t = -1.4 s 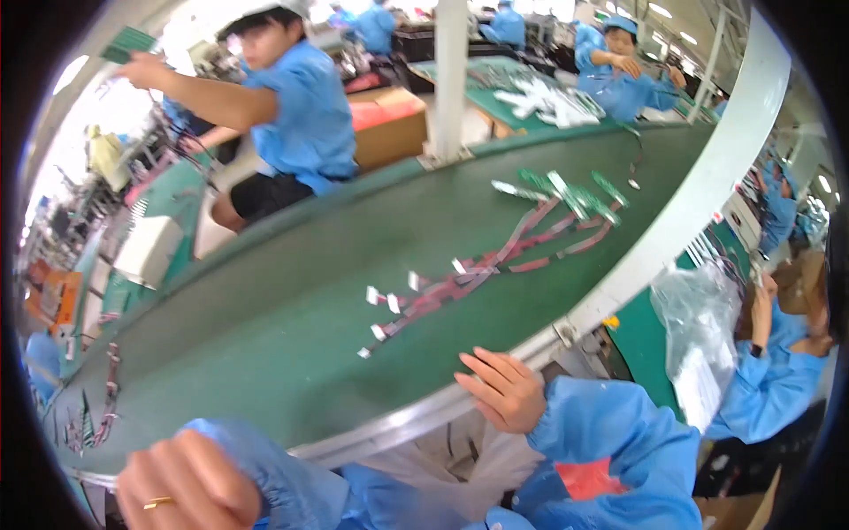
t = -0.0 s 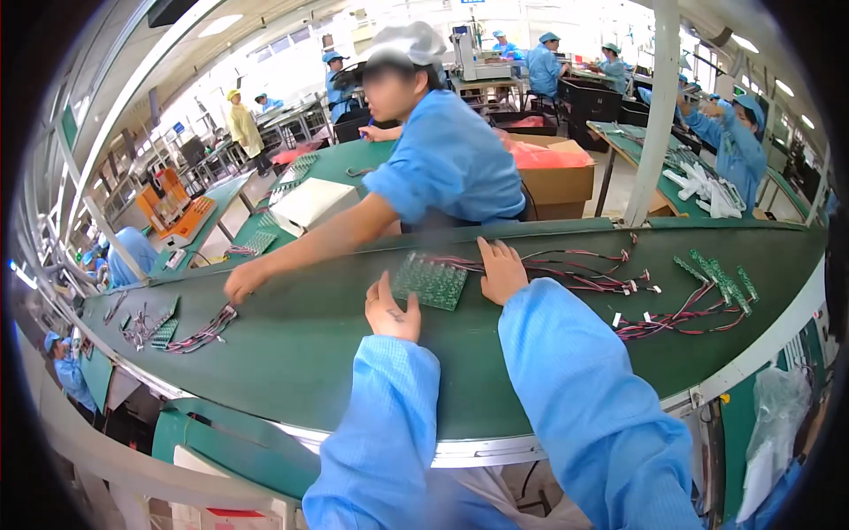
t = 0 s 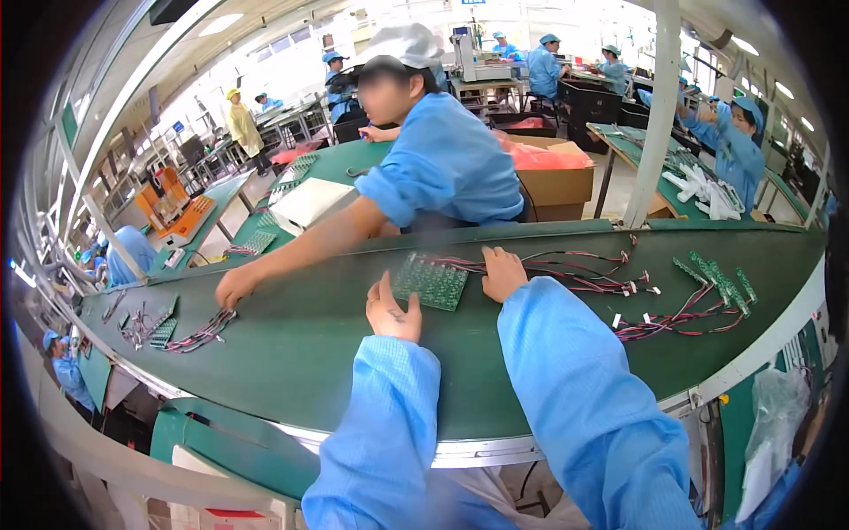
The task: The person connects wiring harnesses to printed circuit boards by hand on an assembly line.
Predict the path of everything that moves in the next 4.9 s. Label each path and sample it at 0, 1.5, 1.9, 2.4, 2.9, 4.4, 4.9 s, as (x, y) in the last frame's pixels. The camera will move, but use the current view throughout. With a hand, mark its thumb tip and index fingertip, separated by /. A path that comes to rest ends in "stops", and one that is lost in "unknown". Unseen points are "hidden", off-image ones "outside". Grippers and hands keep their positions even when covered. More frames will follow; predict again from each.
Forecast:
green circuit board panel with wiring harnesses: (431, 281) (501, 312) (500, 318) (500, 318) (502, 318) (617, 371) (621, 375)
left hand: (408, 297)/(382, 273) (445, 325)/(442, 312) (445, 326)/(445, 318) stops
right hand: (480, 271)/(477, 254) (575, 319)/(566, 305) (576, 320)/(567, 307) (575, 320)/(565, 307) (562, 323)/(557, 309) (611, 316)/(585, 329) (616, 317)/(581, 327)

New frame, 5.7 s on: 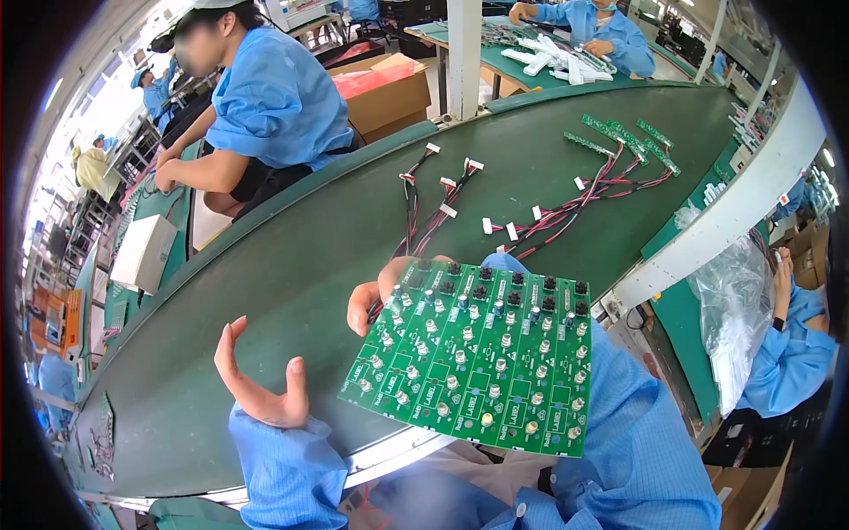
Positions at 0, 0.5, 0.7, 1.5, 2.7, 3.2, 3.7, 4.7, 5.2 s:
green circuit board panel with wiring harnesses: (478, 354) (482, 349) (483, 346) (432, 361) (322, 345) (305, 379) (286, 371) (308, 375) (302, 342)
left hand: (291, 360)/(223, 325) (289, 362)/(227, 323) (292, 360)/(234, 321) (245, 389)/(229, 322) (250, 362)/(295, 320) (208, 381)/(323, 310) (194, 356)/(317, 310) (232, 347)/(354, 332) (274, 328)/(304, 347)
right hand: (467, 255)/(393, 291) (456, 254)/(392, 291) (463, 255)/(394, 286) (380, 293)/(363, 295) (375, 284)/(384, 298) (351, 317)/(348, 312) (351, 294)/(364, 296) (344, 281)/(353, 280) (313, 286)/(330, 284)

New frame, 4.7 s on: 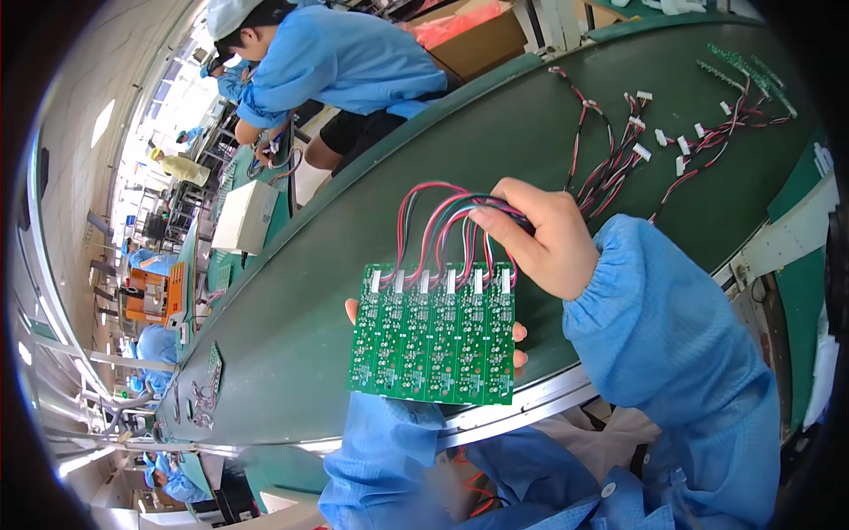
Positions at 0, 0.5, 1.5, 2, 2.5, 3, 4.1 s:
green circuit board panel with wiring harnesses: (432, 333) (427, 292) (431, 283) (408, 311) (392, 333) (426, 347) (436, 356)
left hand: (340, 301)/(491, 280) (393, 276)/(430, 299) (450, 307)/(447, 258) (463, 331)/(449, 278) (319, 307)/(419, 292) (337, 302)/(488, 301) (337, 322)/(494, 306)
right hand: (482, 217)/(492, 217) (442, 225)/(462, 223) (435, 254)/(458, 237) (426, 272)/(452, 247) (414, 279)/(434, 258) (450, 257)/(463, 243) (447, 262)/(470, 252)

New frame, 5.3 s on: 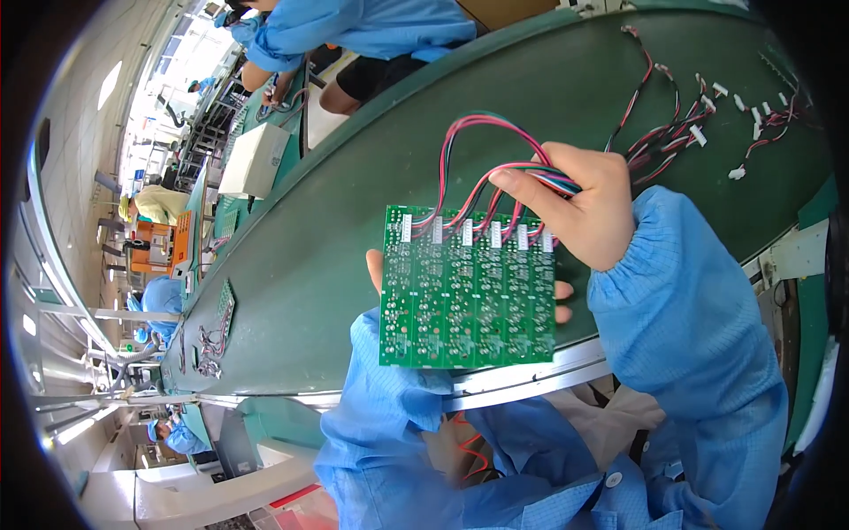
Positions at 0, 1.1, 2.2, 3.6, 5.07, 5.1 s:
green circuit board panel with wiring harnesses: (467, 289) (282, 240) (483, 229) (504, 234) (563, 210) (561, 211)
left hand: (365, 242)/(530, 239) (255, 270)/(259, 256) (461, 226)/(459, 204) (488, 210)/(485, 193) (533, 200)/(535, 175) (528, 207)/(532, 181)
right hand: (507, 184)/(514, 174) (499, 143)/(509, 124) (484, 199)/(452, 178) (505, 186)/(497, 183) (630, 126)/(636, 93) (626, 129)/(631, 91)

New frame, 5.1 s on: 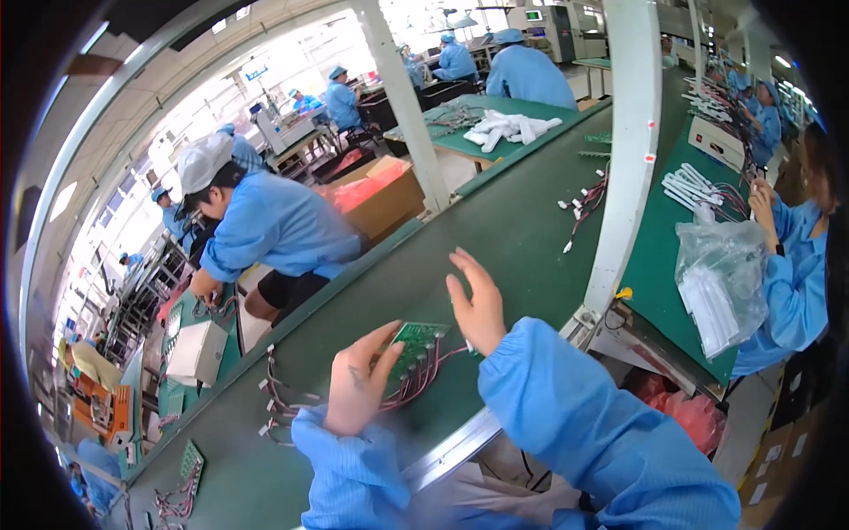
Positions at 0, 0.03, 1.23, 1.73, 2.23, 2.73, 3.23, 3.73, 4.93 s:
green circuit board panel with wiring harnesses: (417, 344) (416, 346) hidden hidden (415, 357) (412, 377) (414, 362) (416, 350) hidden
narrow green circuit board strip with wires: hidden hidden hidden hidden (470, 346) (476, 336) (482, 326) (487, 316) (487, 316)
left hand: (397, 344)/(396, 331) (395, 348)/(395, 335) (367, 368)/(372, 372) (379, 363)/(380, 359) (393, 361)/(394, 346) (406, 365)/(409, 359) (403, 370)/(404, 359) (350, 363)/(363, 364) (410, 373)/(402, 370)
right hand: (449, 283)/(449, 260) (444, 286)/(443, 261) (369, 367)/(375, 361) (384, 365)/(387, 359) (431, 300)/(421, 266) (400, 360)/(380, 353) (401, 361)/(393, 356) (362, 365)/(363, 361) (408, 363)/(394, 358)

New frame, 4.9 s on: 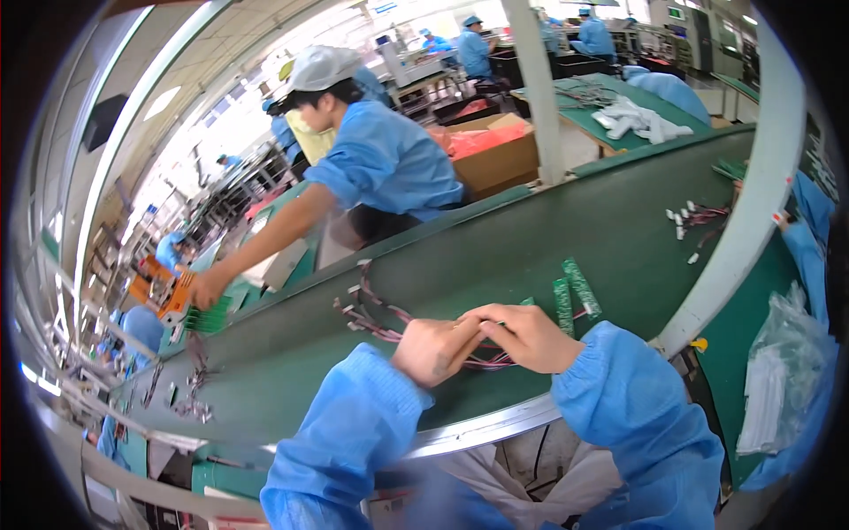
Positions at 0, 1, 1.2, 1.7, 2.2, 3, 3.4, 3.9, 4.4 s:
green circuit board panel with wiring harnesses: hidden hidden hidden hidden hidden (530, 323) (542, 335) (535, 325) hidden
left hand: (480, 337)/(474, 332) (482, 339)/(474, 335) (492, 331)/(485, 327) (482, 322)/(484, 315) (468, 300)/(458, 318) (508, 332)/(504, 320) (531, 351)/(526, 335) (501, 333)/(482, 341) (479, 342)/(485, 324)
right hand: (483, 327)/(471, 317) (489, 329)/(474, 311) (499, 320)/(486, 303) (492, 318)/(490, 295) (516, 286)/(529, 253) (604, 390)/(515, 407) (577, 407)/(483, 434) (544, 436)/(526, 404) (479, 345)/(487, 329)

